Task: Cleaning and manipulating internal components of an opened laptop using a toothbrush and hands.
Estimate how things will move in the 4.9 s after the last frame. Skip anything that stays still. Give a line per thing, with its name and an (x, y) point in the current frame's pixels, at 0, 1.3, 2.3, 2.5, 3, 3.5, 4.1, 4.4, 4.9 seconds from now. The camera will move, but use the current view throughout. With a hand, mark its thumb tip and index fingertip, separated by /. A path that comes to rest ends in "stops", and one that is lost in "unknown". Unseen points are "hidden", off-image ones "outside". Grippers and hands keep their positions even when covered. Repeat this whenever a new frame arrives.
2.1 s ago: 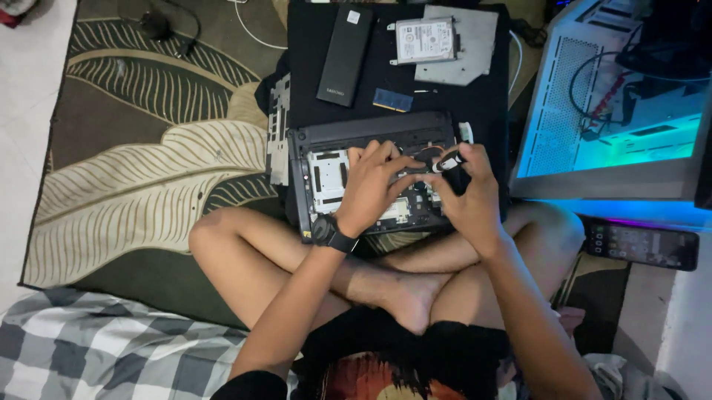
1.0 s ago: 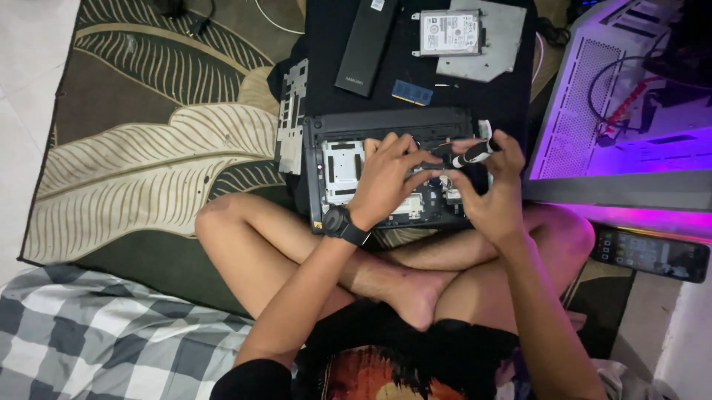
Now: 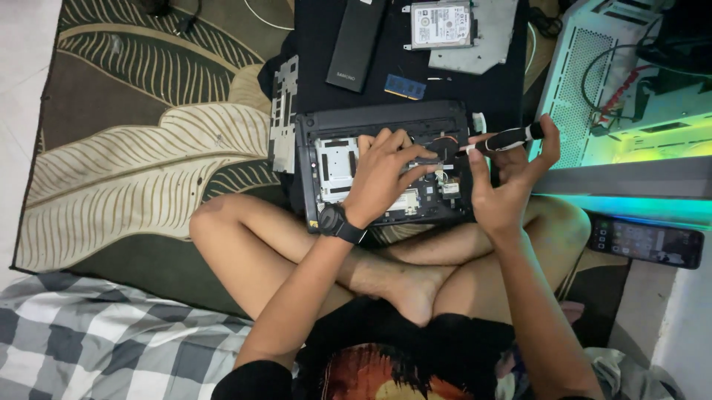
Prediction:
black and white screwdriver: (503, 140) (469, 152) (467, 147) (461, 152) (471, 156) (468, 154) (501, 150) (478, 147) (469, 146)
right hand: (476, 151)/(551, 120) (447, 168)/(499, 132) (449, 163)/(495, 129) (442, 166)/(482, 135) (450, 167)/(496, 143) (448, 164)/(495, 139) (475, 158)/(542, 123) (447, 175)/(444, 165) (445, 170)/(445, 163)

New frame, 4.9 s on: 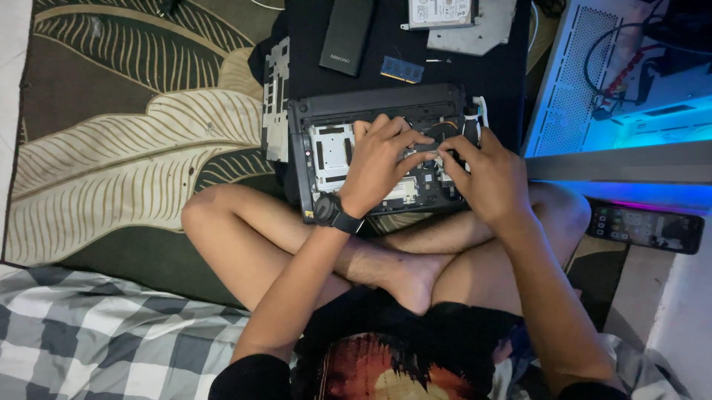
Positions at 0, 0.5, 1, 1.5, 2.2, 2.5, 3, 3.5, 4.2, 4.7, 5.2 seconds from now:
black and white screwdriver: (472, 129) (463, 127) (504, 84) (525, 4) (498, 86) (471, 127) (464, 130) (441, 141) stops
left hand: (433, 156)/(428, 146) (430, 158)/(427, 148) (432, 153)/(429, 143) (432, 152)/(429, 141) (421, 160)/(423, 133) (419, 159)/(421, 140) (418, 154)/(422, 144) (417, 154)/(420, 147) stops
right hand: (447, 155)/(446, 148) (445, 154)/(450, 150) (475, 118)/(478, 107) (493, 33)/(494, 30) (462, 115)/(536, 51) (447, 140)/(517, 104) (439, 144)/(503, 112) (425, 147)/(459, 121) (425, 153)/(460, 129) (430, 153)/(466, 130) (425, 155)/(473, 130)

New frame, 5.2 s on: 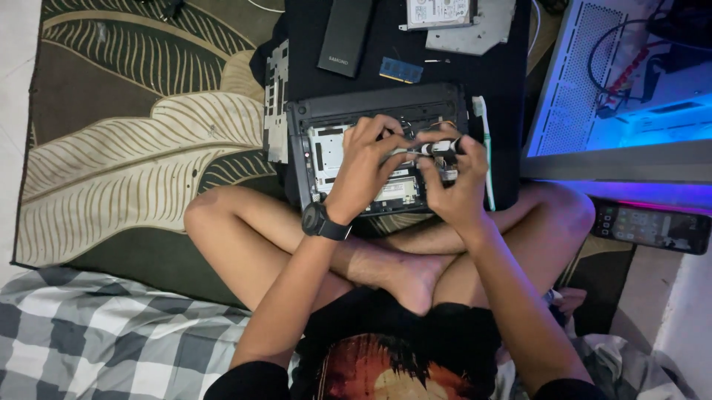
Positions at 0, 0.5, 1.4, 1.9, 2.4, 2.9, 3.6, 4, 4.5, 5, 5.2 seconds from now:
black and white screwdriver: (439, 147) (434, 150) (473, 135) (472, 133) (478, 131) (463, 138) (524, 126) (487, 138) stops
green and white toothbrush: (487, 151) (487, 151) (487, 151) (487, 151) (487, 151) (487, 151) (487, 151) (487, 151) (507, 153) (504, 166) (454, 209)
thin metal bracket with wire loop: (412, 149) (412, 149) (412, 149) hidden hidden hidden hidden hidden hidden (373, 159) (393, 192)
left hand: (413, 157)/(411, 151) (409, 157)/(411, 154) (413, 158)/(414, 150) (416, 157)/(415, 151) (443, 80)/(441, 74) (470, 38)/(473, 32) (440, 160)/(437, 153) (436, 154)/(430, 152) (436, 153)/(433, 152) (376, 157)/(376, 148) (384, 203)/(390, 192)
right hand: (421, 158)/(466, 133) (415, 154)/(458, 126) (445, 144)/(521, 117) (446, 144)/(520, 114) (455, 144)/(524, 112) (451, 149)/(515, 111) (524, 148)/(578, 104) (498, 161)/(522, 134) (497, 207)/(514, 191) (503, 231)/(494, 208) (480, 265)/(463, 225)

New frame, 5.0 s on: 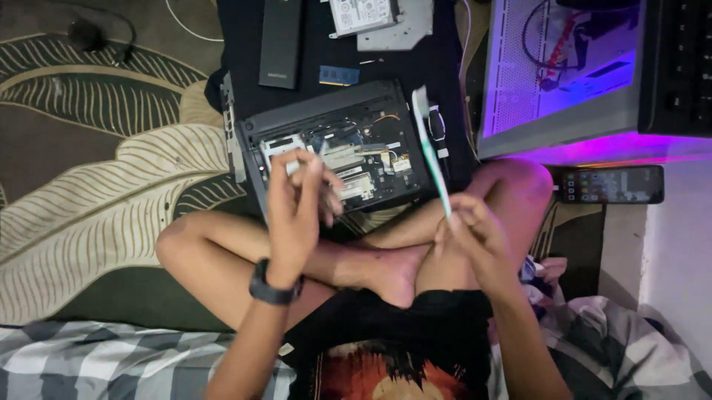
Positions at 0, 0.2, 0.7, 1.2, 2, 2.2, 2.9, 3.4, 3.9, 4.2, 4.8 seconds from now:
green and white toothbrush: (431, 156) (390, 202) (377, 239) (373, 241) (378, 232) (375, 219) (381, 228) (345, 259) (409, 206) (390, 237) (367, 235)
thin metal bracket with wire loop: (296, 166) (335, 194) (345, 214) (346, 217) (336, 221) (333, 222) (357, 254) (325, 228) (331, 223) (319, 234) (310, 229)
left hand: (311, 164)/(311, 157) (333, 208)/(340, 196) (341, 249)/(350, 228) (330, 253)/(336, 239) (330, 251)/(346, 239) (322, 246)/(337, 237) (343, 260)/(343, 252) (325, 243)/(337, 234) (320, 240)/(338, 233) (303, 238)/(311, 245) (280, 228)/(317, 223)
right hand: (455, 219)/(445, 199) (433, 254)/(413, 218) (427, 257)/(411, 242) (388, 233)/(467, 237) (439, 250)/(411, 228) (413, 237)/(402, 228) (375, 261)/(372, 252) (373, 274)/(364, 260) (431, 241)/(426, 226) (412, 259)/(404, 241) (395, 257)/(382, 239)

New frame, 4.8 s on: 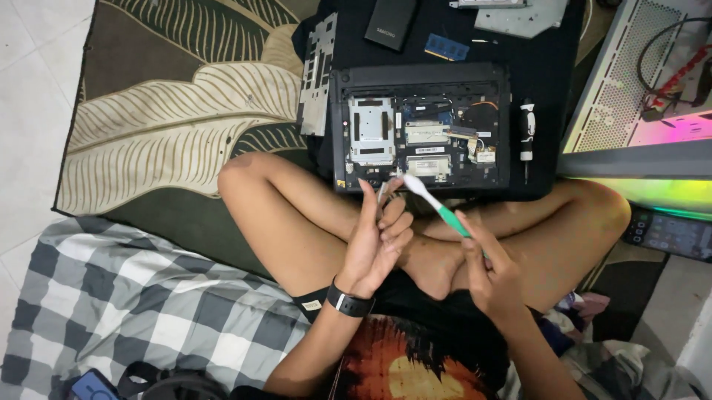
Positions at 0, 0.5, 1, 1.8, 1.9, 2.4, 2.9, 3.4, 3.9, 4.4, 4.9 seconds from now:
green and white toothbrush: (442, 210) (414, 233) (447, 241) (525, 226) (525, 225) (526, 226) (538, 229) (443, 217) (433, 213) (445, 203) (376, 244)
thin metal bracket with wire loop: (383, 191) (381, 192) (359, 198) (428, 81) (430, 80) (413, 74) stops
small ribbon cable with black connector: (463, 134) (463, 134) (463, 134) (463, 134) (463, 134) (463, 134) (470, 139) (421, 180) (412, 175) (452, 183) (399, 161)
left hand: (359, 182)/(397, 185) (357, 178)/(395, 162) (343, 160)/(363, 144) (440, 84)/(440, 83) (438, 85)/(444, 81) (460, 150)/(469, 128) (464, 141)/(462, 132) (417, 187)/(426, 174) (401, 185)/(408, 178) (430, 207)/(434, 199) (390, 180)/(390, 167)
right hand: (468, 239)/(459, 217) (444, 261)/(430, 242) (469, 273)/(464, 258) (536, 258)/(535, 248) (536, 258)/(536, 246) (536, 255)/(540, 245) (541, 258)/(547, 249) (451, 252)/(454, 224) (446, 253)/(448, 224) (454, 241)/(456, 213) (410, 278)/(401, 249)

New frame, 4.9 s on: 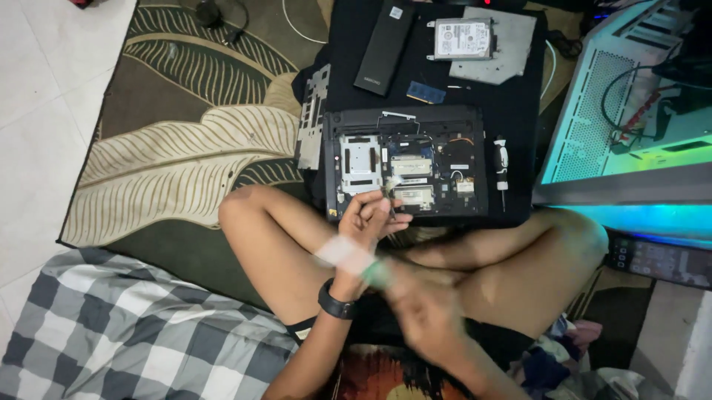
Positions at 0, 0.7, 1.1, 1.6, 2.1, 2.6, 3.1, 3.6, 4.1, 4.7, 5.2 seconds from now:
green and white toothbrush: (369, 268) (436, 233) (441, 232) (441, 237) (427, 233) (456, 221) (472, 207) (483, 208) (471, 217) stops
small ribbon cable with black connector: (390, 191) (394, 198) (407, 209) (397, 205) (396, 203) (407, 212) (431, 228) (442, 236) (435, 236) (427, 231) (426, 230)
left hand: (382, 208)/(382, 197) (402, 221)/(388, 178) (412, 228)/(381, 180) (407, 227)/(398, 212) (404, 226)/(393, 208) (415, 230)/(400, 203) (413, 227)/(416, 224) (430, 236)/(431, 232) (432, 242)/(433, 234) (420, 238)/(427, 225) (423, 233)/(429, 222)
right hand: (402, 300)/(393, 272) (450, 266)/(448, 240) (449, 268)/(450, 241) (464, 275)/(457, 244) (448, 266)/(438, 238) (449, 248)/(452, 219) (448, 233)/(447, 228) (461, 239)/(451, 234) (442, 246)/(442, 236) (434, 240)/(433, 233) (433, 238)/(431, 234)

